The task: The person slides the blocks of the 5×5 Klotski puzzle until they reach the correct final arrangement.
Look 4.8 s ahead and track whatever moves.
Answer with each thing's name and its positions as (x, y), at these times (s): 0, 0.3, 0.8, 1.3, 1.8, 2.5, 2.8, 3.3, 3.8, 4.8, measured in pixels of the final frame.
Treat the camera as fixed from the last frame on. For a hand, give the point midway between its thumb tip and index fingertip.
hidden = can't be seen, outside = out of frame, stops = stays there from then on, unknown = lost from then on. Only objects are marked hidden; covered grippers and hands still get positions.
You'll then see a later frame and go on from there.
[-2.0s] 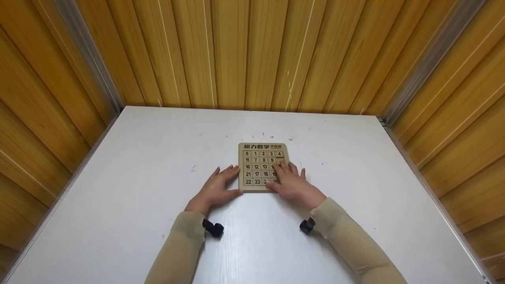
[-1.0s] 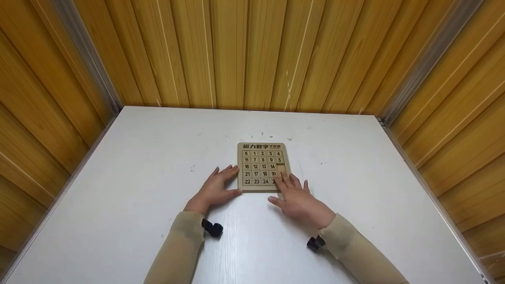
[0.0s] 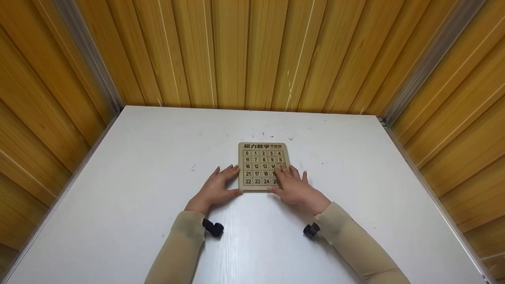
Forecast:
right hand: (276, 179) (278, 185) (278, 197) (278, 191) (270, 196) unknown

